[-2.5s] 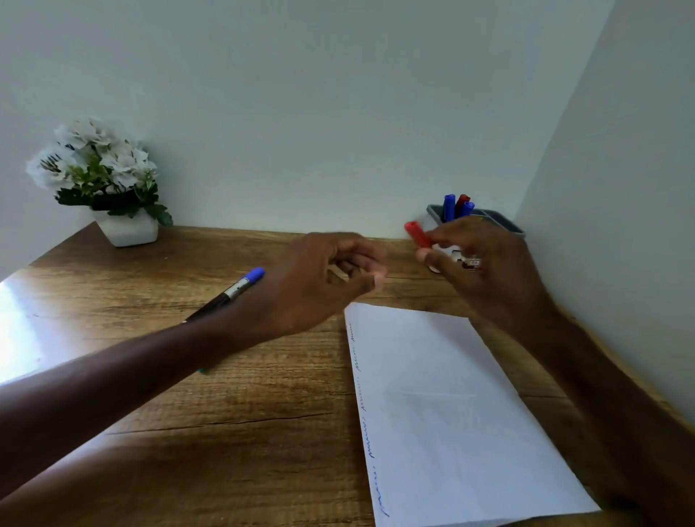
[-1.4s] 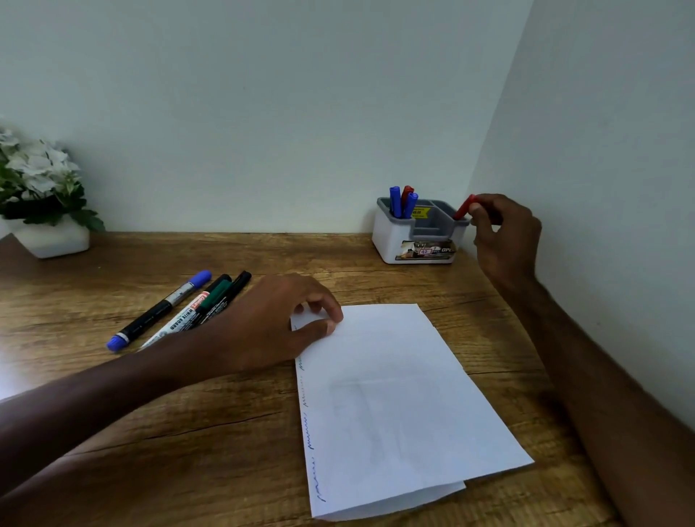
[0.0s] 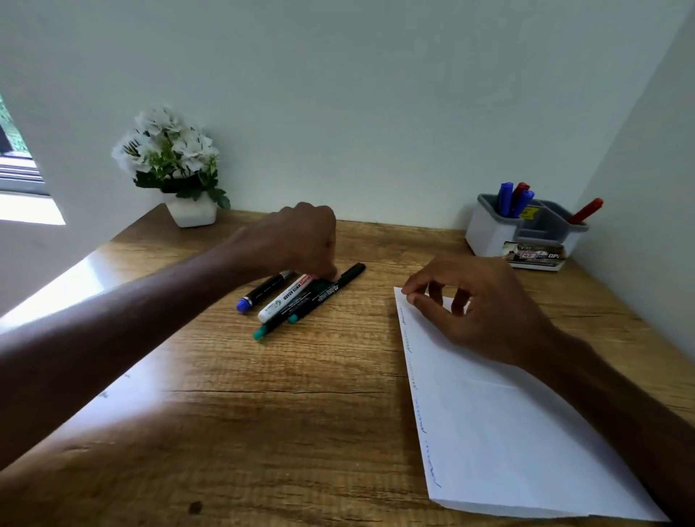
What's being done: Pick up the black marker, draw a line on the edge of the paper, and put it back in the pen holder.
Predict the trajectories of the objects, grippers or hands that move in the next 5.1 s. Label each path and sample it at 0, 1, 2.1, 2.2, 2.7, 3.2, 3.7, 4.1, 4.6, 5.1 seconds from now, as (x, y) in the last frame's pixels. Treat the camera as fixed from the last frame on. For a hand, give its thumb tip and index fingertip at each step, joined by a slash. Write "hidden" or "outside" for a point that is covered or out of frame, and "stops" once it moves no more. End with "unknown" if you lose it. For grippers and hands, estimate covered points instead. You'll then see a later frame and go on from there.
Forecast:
black marker with teal end: (327, 292) (417, 258) (450, 279) (449, 283) (491, 259) (502, 286) (487, 346) (492, 359) stops
folded white paper: (508, 407) (508, 407) (508, 407) (508, 407) (508, 407) (477, 365) (452, 362) stops
left hand: (337, 276)/(325, 267) (428, 233)/(415, 255) (412, 273)/(428, 264) (400, 270)/(423, 271) (446, 352)/(438, 322) (415, 359)/(420, 299) (414, 359)/(413, 312) stops
right hand: (414, 296)/(407, 290) (446, 240)/(421, 260) (419, 271)/(407, 266) (414, 272)/(413, 289) (476, 255)/(454, 235) (462, 276)/(433, 289) (425, 382)/(425, 381) (437, 399)/(435, 403) (432, 404)/(432, 407) (433, 394)/(431, 399)

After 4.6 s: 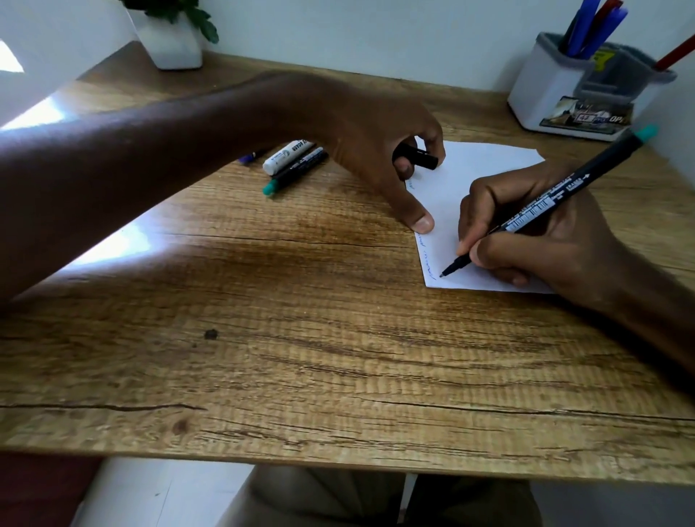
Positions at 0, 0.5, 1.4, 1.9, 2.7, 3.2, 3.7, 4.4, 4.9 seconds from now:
black marker with teal end: (551, 199) (546, 198) (543, 184) (521, 170) (516, 162) (515, 160) (569, 122) (614, 108) (613, 112)
left hand: (443, 212)/(445, 168) (441, 216)/(443, 170) (438, 216)/(441, 170) (423, 224)/(439, 161) (425, 214)/(437, 160) (423, 218)/(437, 158) (438, 216)/(441, 168) (434, 132)/(445, 166) (454, 132)/(470, 163)
right hand: (461, 254)/(461, 257) (462, 246)/(460, 250) (460, 222)/(457, 222) (455, 237)/(447, 239) (451, 225)/(448, 226) (449, 220)/(445, 221) (488, 171)/(479, 170) (562, 113)/(542, 106) (568, 117)/(544, 103)

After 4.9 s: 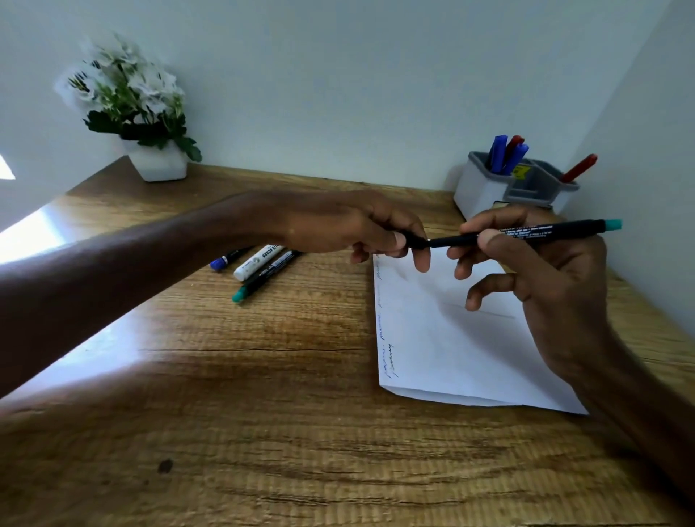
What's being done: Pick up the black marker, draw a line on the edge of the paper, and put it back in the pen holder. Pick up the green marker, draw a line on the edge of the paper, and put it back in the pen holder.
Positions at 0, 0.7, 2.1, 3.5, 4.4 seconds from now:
black marker with teal end: (521, 234) (517, 228) (636, 106) hidden (595, 163)
left hand: (401, 243)/(418, 265) (431, 236)/(444, 249) (459, 291)/(462, 273) (463, 293)/(466, 275) (325, 228)/(316, 203)
right hand: (489, 235)/(468, 224) (483, 234)/(477, 217) (641, 92)/(661, 79) (589, 143)/(565, 156) (393, 272)/(389, 280)

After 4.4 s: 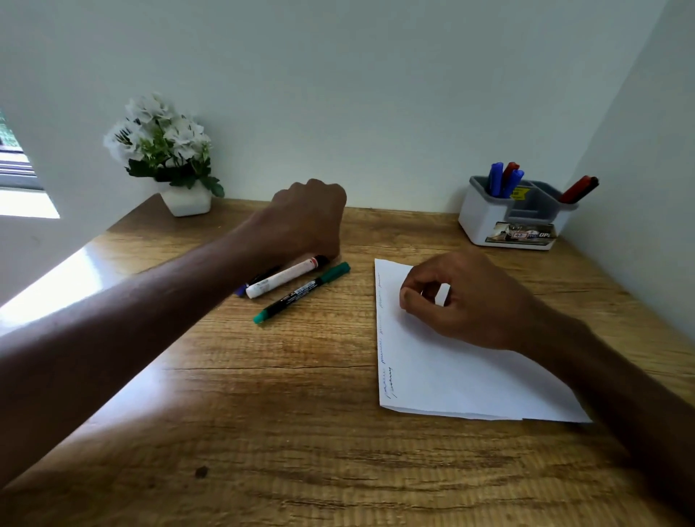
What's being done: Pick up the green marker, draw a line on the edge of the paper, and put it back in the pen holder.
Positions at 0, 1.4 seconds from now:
green-capped marker: (302, 292) (459, 246)
left hand: (337, 255)/(329, 233) (420, 239)/(413, 234)
right hand: (401, 295)/(398, 303) (423, 245)/(419, 223)

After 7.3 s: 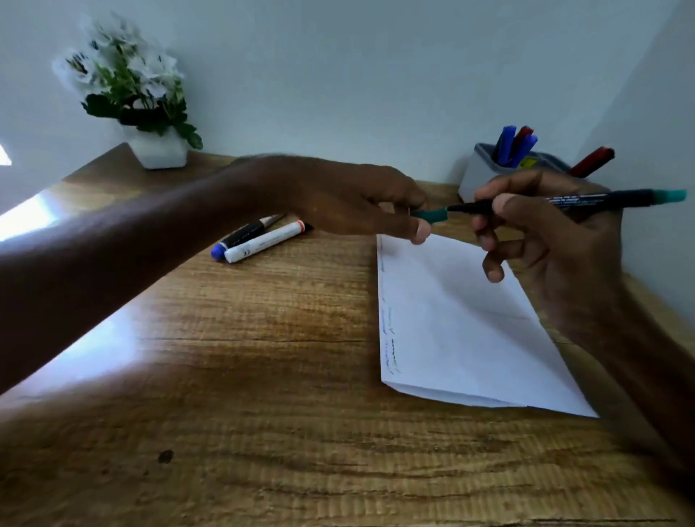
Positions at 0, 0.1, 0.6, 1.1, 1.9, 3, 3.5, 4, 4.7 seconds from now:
green-capped marker: (565, 203) (576, 202) (576, 199) (549, 188) (490, 195) (535, 195) (637, 108) (601, 131) hidden
left hand: (437, 238)/(427, 241) (433, 233)/(417, 235) (431, 226)/(430, 227) (450, 207)/(462, 199) (447, 198)/(451, 199) (438, 276)/(442, 258) (440, 278)/(446, 266) stops
right hand: (500, 199)/(479, 197) (504, 199)/(488, 198) (503, 199)/(492, 195) (492, 184)/(488, 188) (501, 196)/(487, 192) (513, 207)/(538, 118) (638, 90)/(686, 35) (607, 107)/(619, 78) (594, 114)/(581, 109)

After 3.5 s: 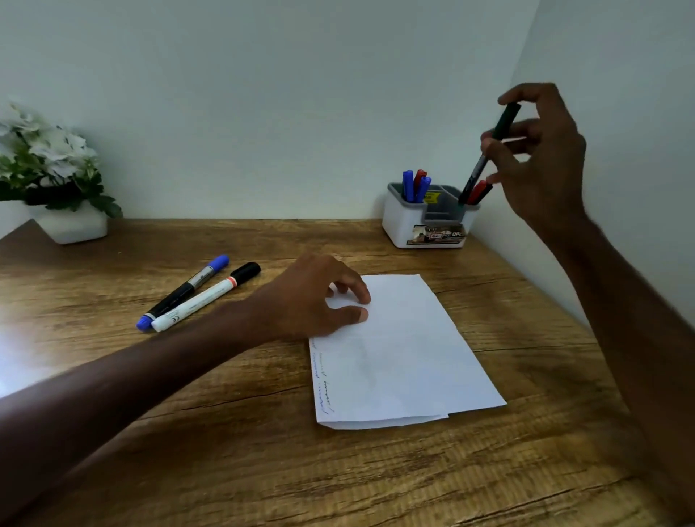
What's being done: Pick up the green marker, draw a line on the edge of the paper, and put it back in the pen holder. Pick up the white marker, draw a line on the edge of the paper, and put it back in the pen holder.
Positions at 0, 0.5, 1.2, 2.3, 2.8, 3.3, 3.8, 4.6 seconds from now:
green-capped marker: (488, 155) (474, 170) hidden (455, 194) stops
white marker with black cap: (206, 298) (206, 298) (206, 298) (206, 298) (232, 300) (325, 281) (363, 264) (376, 259)
left hand: (368, 310)/(373, 298) (367, 310)/(372, 303) (368, 308)/(370, 301) (260, 280)/(252, 255) (274, 265)/(264, 265) (313, 226)/(317, 222) (334, 231)/(330, 215) (341, 249)/(344, 243)
right hand: (487, 140)/(508, 101) (476, 150)/(479, 128) (461, 161)/(452, 157) (338, 293)/(325, 295) (336, 298)/(320, 300) (346, 225)/(330, 252) (341, 247)/(335, 236) (345, 252)/(344, 253)

